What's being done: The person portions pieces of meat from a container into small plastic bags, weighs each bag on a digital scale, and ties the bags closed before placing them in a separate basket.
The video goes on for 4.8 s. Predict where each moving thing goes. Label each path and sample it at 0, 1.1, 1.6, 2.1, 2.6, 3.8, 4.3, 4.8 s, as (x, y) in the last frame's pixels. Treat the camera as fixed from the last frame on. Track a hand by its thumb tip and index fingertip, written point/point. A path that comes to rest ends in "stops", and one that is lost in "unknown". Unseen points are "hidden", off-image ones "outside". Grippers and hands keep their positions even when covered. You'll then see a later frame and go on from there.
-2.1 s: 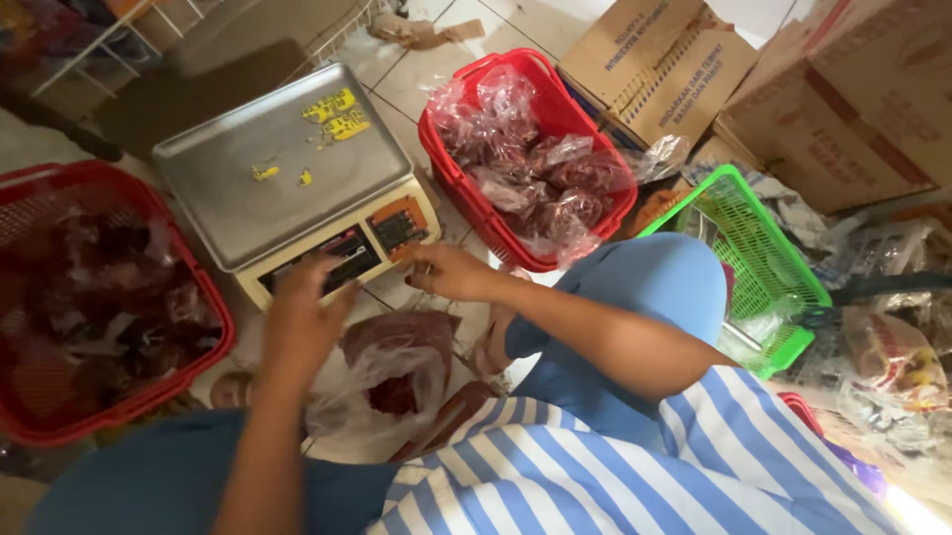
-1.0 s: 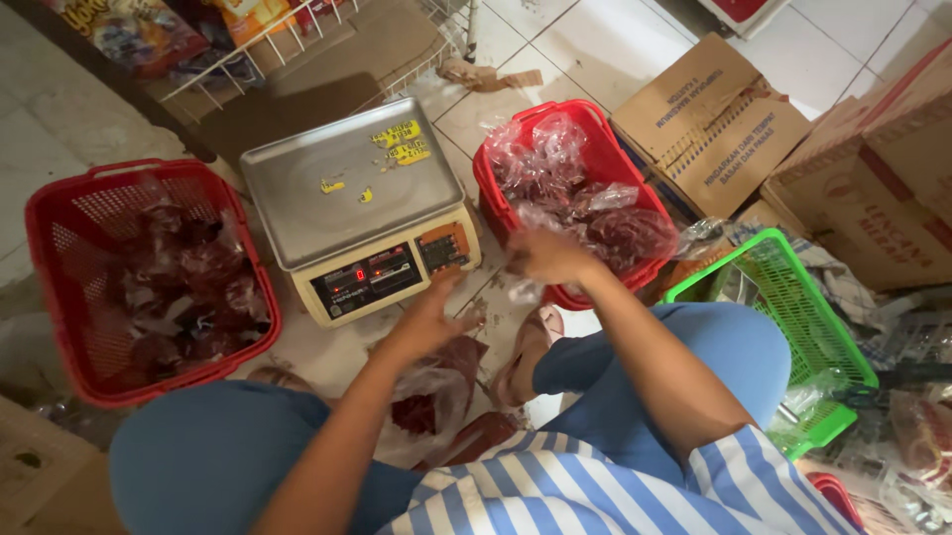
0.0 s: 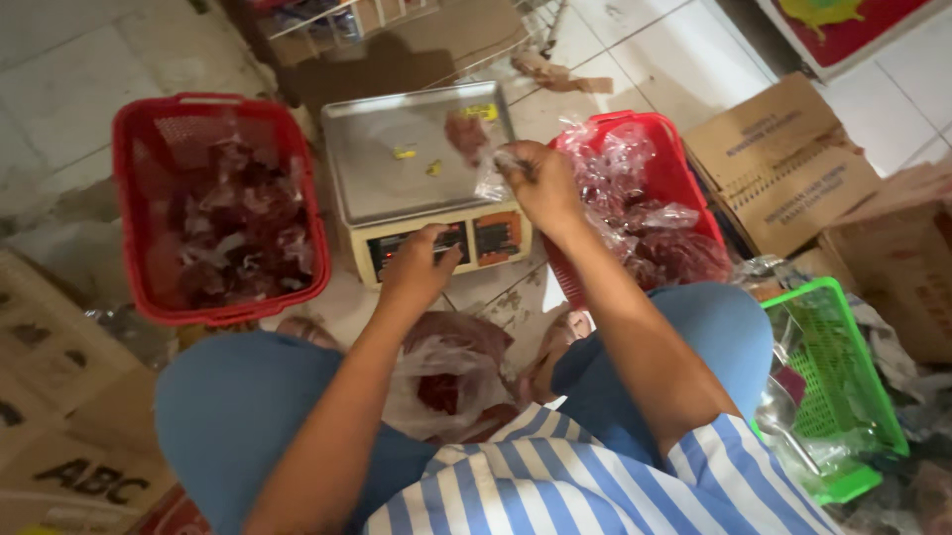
small clear plastic bag of red meat: (469, 140) (408, 147) (414, 147) (417, 163) stops
large open plastic bag of red meat pieces: (442, 380) (442, 380) (437, 376) (452, 331) (450, 333) (461, 322) (462, 315) (460, 313)
left hand: (459, 251)/(445, 229) (409, 246)/(401, 225) (394, 218)/(383, 215) (415, 229)/(403, 234) (454, 311)/(416, 304) (444, 328)/(440, 310) (451, 322)/(453, 315) (450, 313)/(441, 306)
right hand: (505, 169)/(503, 157) (481, 223)/(480, 207) (456, 362)/(450, 362) (479, 316)/(470, 291) (465, 342)/(454, 320) (457, 332)/(456, 310) (459, 326)/(455, 318) (487, 299)/(477, 289)

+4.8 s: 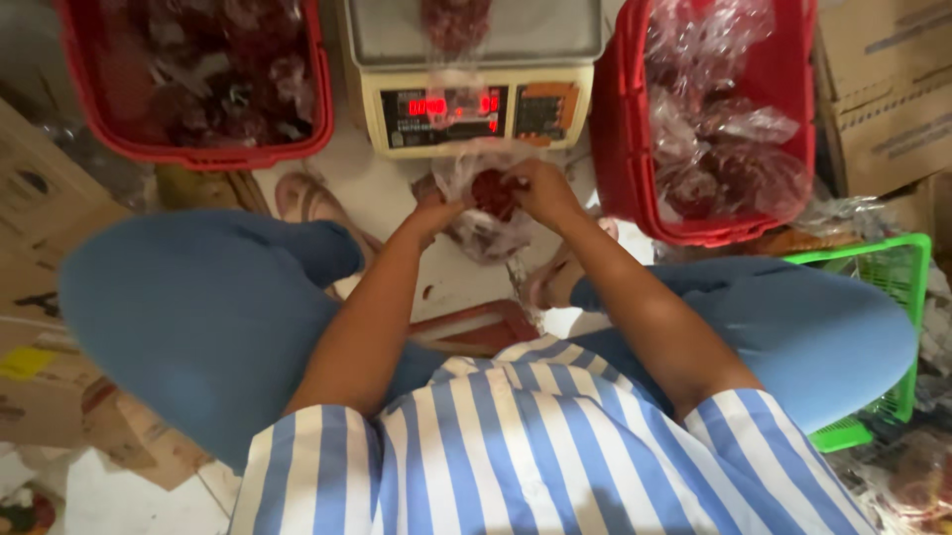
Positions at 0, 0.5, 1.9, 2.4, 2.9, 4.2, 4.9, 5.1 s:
small clear plastic bag of red meat: (455, 25) (448, 16) (461, 1) outside (465, 4) (500, 193) (474, 208) (445, 188)
left hand: (472, 203)/(461, 192) (444, 141)/(411, 107) (483, 47)/(490, 24) (496, 89)/(476, 55) (483, 81)/(463, 65) (544, 167)/(548, 161) (525, 175)/(524, 161) (492, 163)/(479, 154)
right hand: (516, 193)/(506, 180) (522, 188)/(513, 177) (503, 13)/(484, 19) (527, 29)/(526, 14) (550, 127)/(548, 66) (550, 120)/(542, 94) (553, 147)/(526, 113) (577, 171)/(566, 162)

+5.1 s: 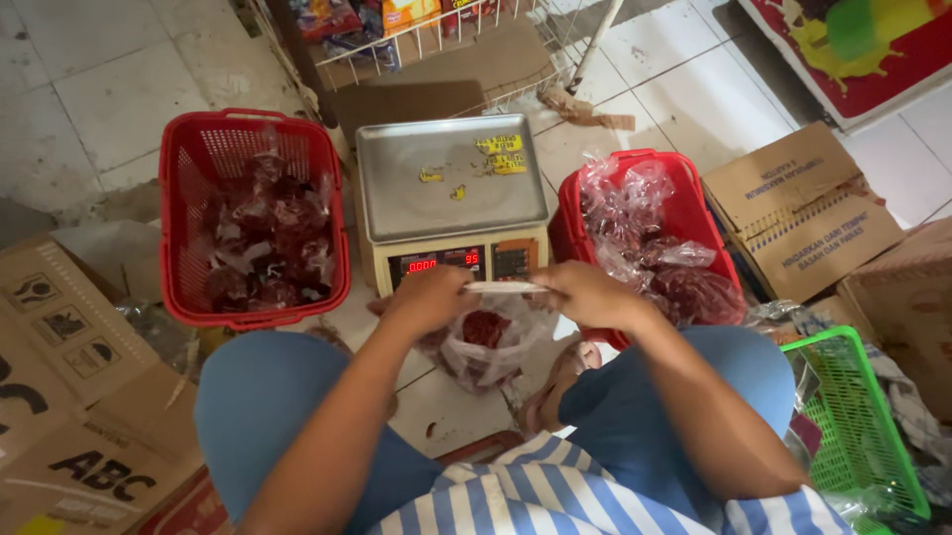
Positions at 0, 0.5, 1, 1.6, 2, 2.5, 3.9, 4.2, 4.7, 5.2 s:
small clear plastic bag of red meat: (440, 327) (492, 288) (555, 314) (501, 279) (507, 282) (502, 280) (500, 272) (498, 276) (494, 262) (489, 295)
left hand: (475, 302)/(465, 297) (474, 275)/(468, 270) (486, 267)/(489, 263) (483, 256)/(478, 246) (494, 281)/(490, 265) (492, 263)/(493, 255) (492, 263)/(495, 248) (487, 256)/(490, 244) (482, 253)/(479, 245) (486, 253)/(482, 254)
right hand: (544, 302)/(534, 295) (529, 256)/(518, 252) (507, 288)/(494, 270) (493, 282)/(498, 259) (510, 265)/(501, 252) (512, 270)/(506, 246) (507, 253)/(508, 245) (508, 256)/(505, 245) (498, 263)/(501, 239) (482, 282)/(474, 268)

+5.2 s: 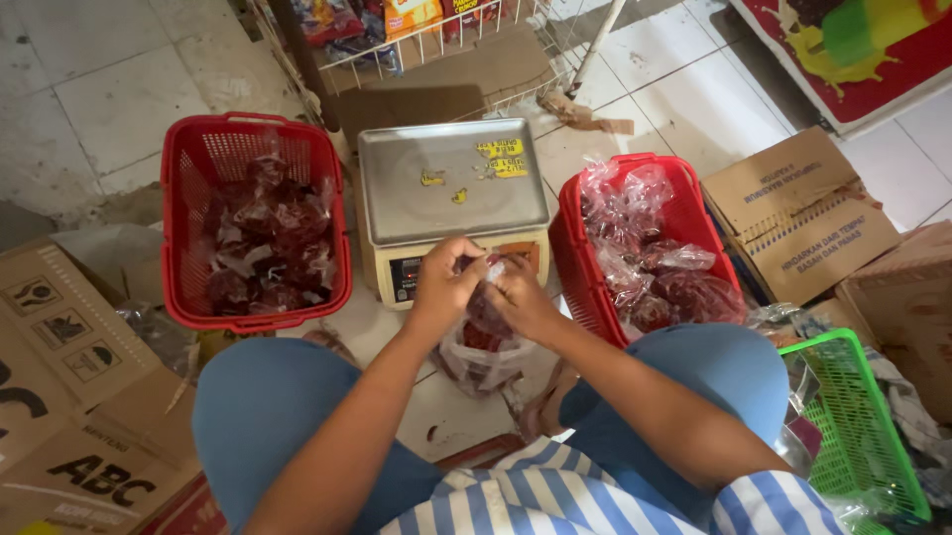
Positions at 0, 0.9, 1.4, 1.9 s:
small clear plastic bag of red meat: (489, 302) (486, 360) (311, 204) hidden
left hand: (486, 260)/(483, 261) (525, 317)/(520, 318) (352, 224)/(313, 188) (501, 305)/(494, 285)
right hand: (482, 289)/(475, 275) (574, 249)/(570, 249) (599, 265)/(586, 252) (609, 280)/(605, 274)

